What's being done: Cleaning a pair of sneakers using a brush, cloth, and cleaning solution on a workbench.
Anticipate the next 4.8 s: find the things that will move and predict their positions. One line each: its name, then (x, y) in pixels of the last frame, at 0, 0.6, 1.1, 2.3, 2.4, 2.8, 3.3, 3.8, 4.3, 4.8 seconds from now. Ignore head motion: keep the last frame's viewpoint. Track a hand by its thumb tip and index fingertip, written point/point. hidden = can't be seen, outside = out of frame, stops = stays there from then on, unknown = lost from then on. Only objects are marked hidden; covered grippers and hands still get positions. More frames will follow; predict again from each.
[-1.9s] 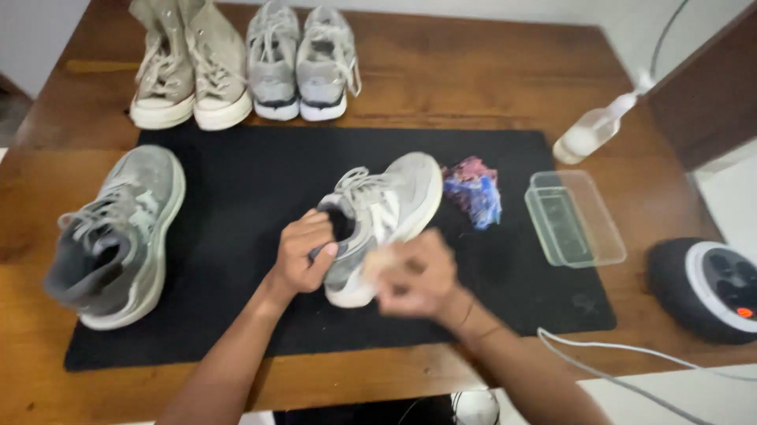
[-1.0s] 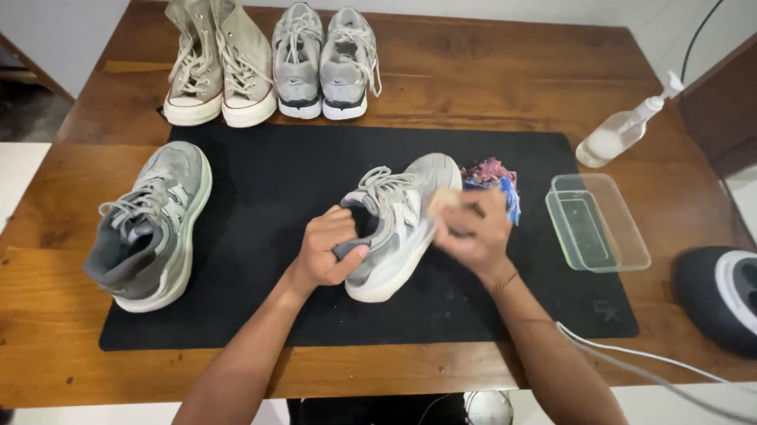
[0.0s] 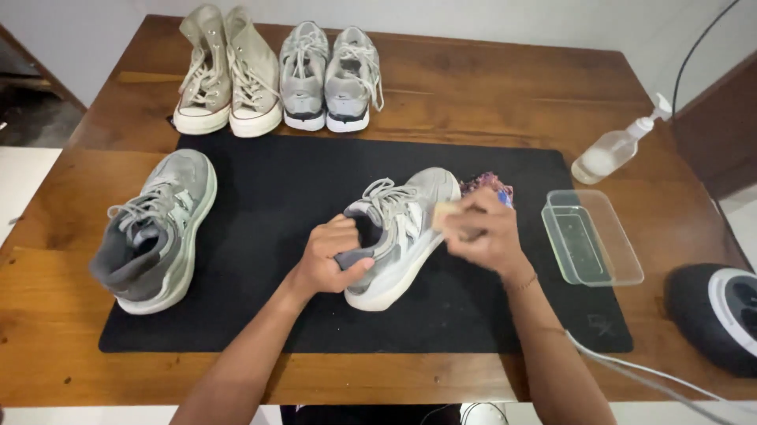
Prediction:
wooden shoe brush: (447, 217) (455, 194) (441, 187) (427, 239) (449, 210) (462, 201) (434, 211) (475, 250) (504, 276) (504, 276)
blue and maroon patterned cloth: (490, 188) (490, 188) (490, 188) (490, 188) (490, 188) (490, 188) (490, 188) (490, 188) (490, 188) (433, 167)
right hand: (441, 232)/(446, 223) (449, 199)/(451, 194) (437, 189)/(438, 181) (421, 250)/(422, 237) (444, 221)/(447, 212) (450, 205)/(453, 193) (429, 222)/(430, 210) (470, 255)/(473, 233) (498, 235)/(506, 214) (474, 168)/(474, 146)

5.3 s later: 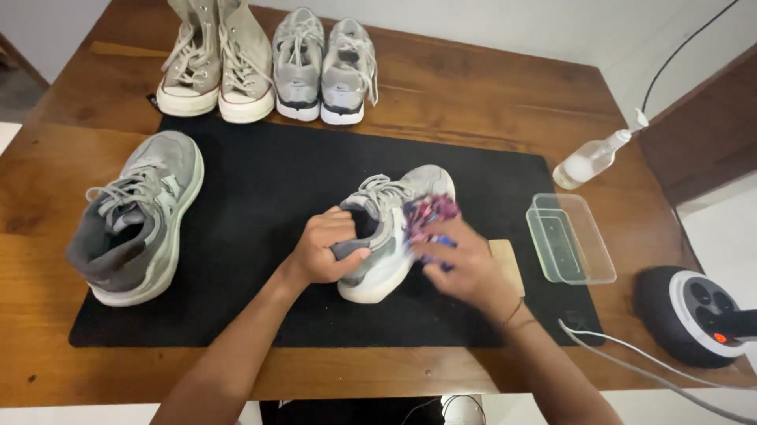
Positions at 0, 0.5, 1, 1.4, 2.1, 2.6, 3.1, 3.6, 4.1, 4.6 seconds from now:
blue and maroon patterned cloth: (431, 224) (444, 201) (417, 228) (435, 164) (439, 197) (414, 231) (379, 261) (381, 270) (386, 278) (388, 261)
left hand: (372, 247)/(344, 256) (370, 244)/(345, 255) (372, 248)/(344, 255) (371, 246)/(344, 256) (374, 247)/(346, 255) (369, 240)/(347, 253) (350, 235)/(343, 254) (353, 237)/(340, 257) stops
right hand: (421, 259)/(411, 251) (451, 188)/(453, 167) (400, 256)/(413, 254) (434, 162)/(441, 159) (431, 219)/(433, 218) (410, 244)/(413, 236) (389, 271)/(394, 267) (379, 272)/(385, 268) (389, 293)/(387, 287) (386, 262)/(388, 263)

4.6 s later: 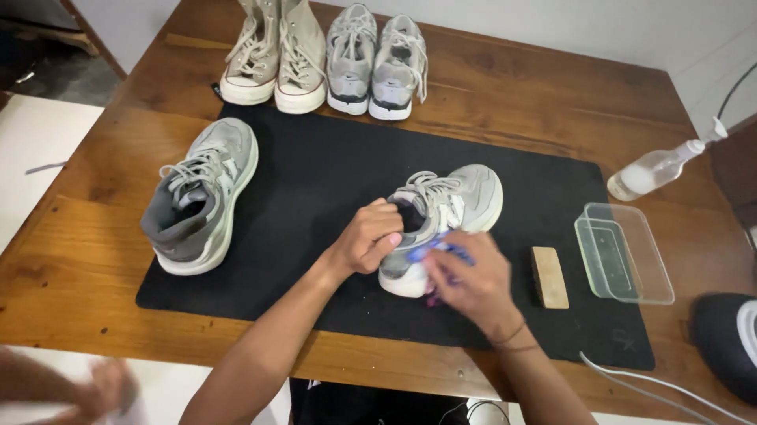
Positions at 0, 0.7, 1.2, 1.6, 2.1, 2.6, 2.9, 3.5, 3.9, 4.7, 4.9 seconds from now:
blue and maroon patterned cloth: (433, 256) (421, 267) (437, 262) (460, 258) (457, 249) (465, 234) (456, 247) (457, 251) (441, 260) (417, 282) (474, 235)
right hand: (428, 257)/(430, 259) (414, 269)/(416, 268) (430, 264)/(432, 262) (449, 261)/(452, 260) (454, 253)/(455, 248) (465, 230)/(466, 230) (447, 251)/(451, 249) (446, 250)/(448, 251) (434, 263)/(434, 256) (417, 292)/(416, 288) (473, 235)/(474, 236)

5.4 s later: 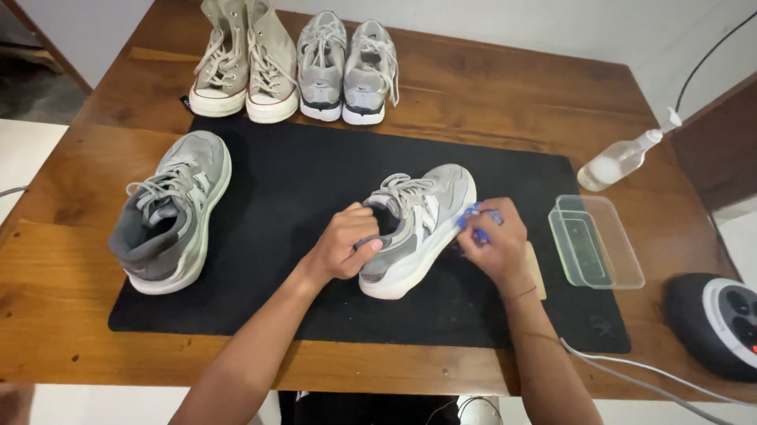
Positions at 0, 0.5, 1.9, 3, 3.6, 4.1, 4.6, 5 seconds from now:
blue and maroon patterned cloth: (472, 222) (467, 225) (449, 236) (392, 295) (423, 267) (453, 223) (461, 162) (458, 158)
left hand: (383, 239)/(365, 252) (383, 239)/(364, 251) (382, 239)/(365, 252) (385, 241)/(366, 254) (383, 239)/(365, 254) (390, 243)/(369, 251) (402, 253)/(371, 260) (408, 264)/(373, 263)
right hand: (469, 224)/(469, 226) (461, 229)/(455, 230) (430, 246)/(438, 239) (380, 304)/(385, 308) (416, 264)/(422, 266) (452, 207)/(455, 210) (460, 144)/(462, 142) (450, 154)/(459, 154)

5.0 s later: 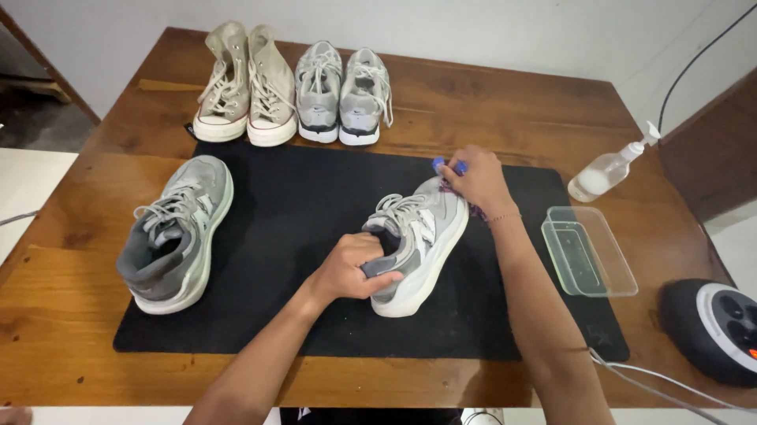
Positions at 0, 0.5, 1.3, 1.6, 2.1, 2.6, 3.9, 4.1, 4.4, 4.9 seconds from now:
blue and maroon patterned cloth: (450, 172) (451, 217) (445, 178) (455, 210) (474, 245) (480, 200) (343, 336) (378, 337) (508, 187) (480, 197)
left hand: (403, 273)/(369, 274) (404, 272)/(370, 274) (401, 268)/(367, 272) (412, 274)/(376, 277) (402, 271)/(370, 276) (407, 276)/(375, 277) (384, 257)/(363, 272) (377, 252)/(358, 266) (391, 261)/(362, 275) (391, 260)/(360, 274)
right hand: (442, 168)/(450, 168) (443, 222)/(455, 231) (450, 177)/(456, 179) (453, 215)/(458, 221) (475, 227)/(474, 229) (479, 199)/(484, 200) (346, 358)/(351, 359) (390, 340)/(387, 348) (528, 171)/(525, 168) (480, 202)/(485, 194)

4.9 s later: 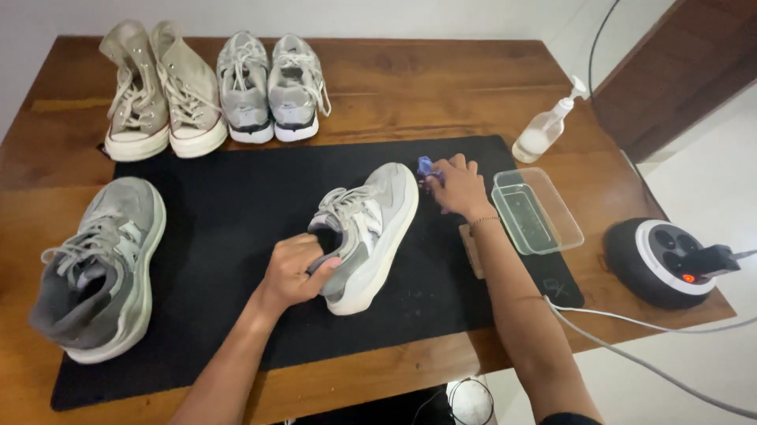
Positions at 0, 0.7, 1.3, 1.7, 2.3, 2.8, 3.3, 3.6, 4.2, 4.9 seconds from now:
grey New Balance sneaker: (364, 234) (365, 237) (367, 234) (367, 232) (375, 234) (376, 232) (323, 211) (324, 215) (323, 212) (330, 211)
wooden shoe brush: (471, 250) (479, 238) (546, 183) (529, 197) (553, 183) (540, 192) (541, 184) (547, 185) (347, 300) (366, 282)
blue and maroon patterned cloth: (429, 175) (448, 182) stops
left hand: (339, 257)/(312, 277) (338, 258)/(312, 278) (340, 257)/(311, 278) (340, 257)/(310, 278) (360, 286)/(328, 275) (359, 274)/(328, 276) (339, 252)/(314, 269) (348, 261)/(323, 261) (353, 264)/(341, 251) (365, 253)/(350, 252)
right hand: (430, 180)/(434, 170) (468, 255)/(477, 231) (538, 194)/(542, 182) (524, 207)/(526, 199) (545, 193)/(549, 181) (534, 200)/(537, 191) (547, 193)/(550, 189) (548, 197)/(549, 193) (375, 307)/(363, 307) (388, 291)/(386, 287)

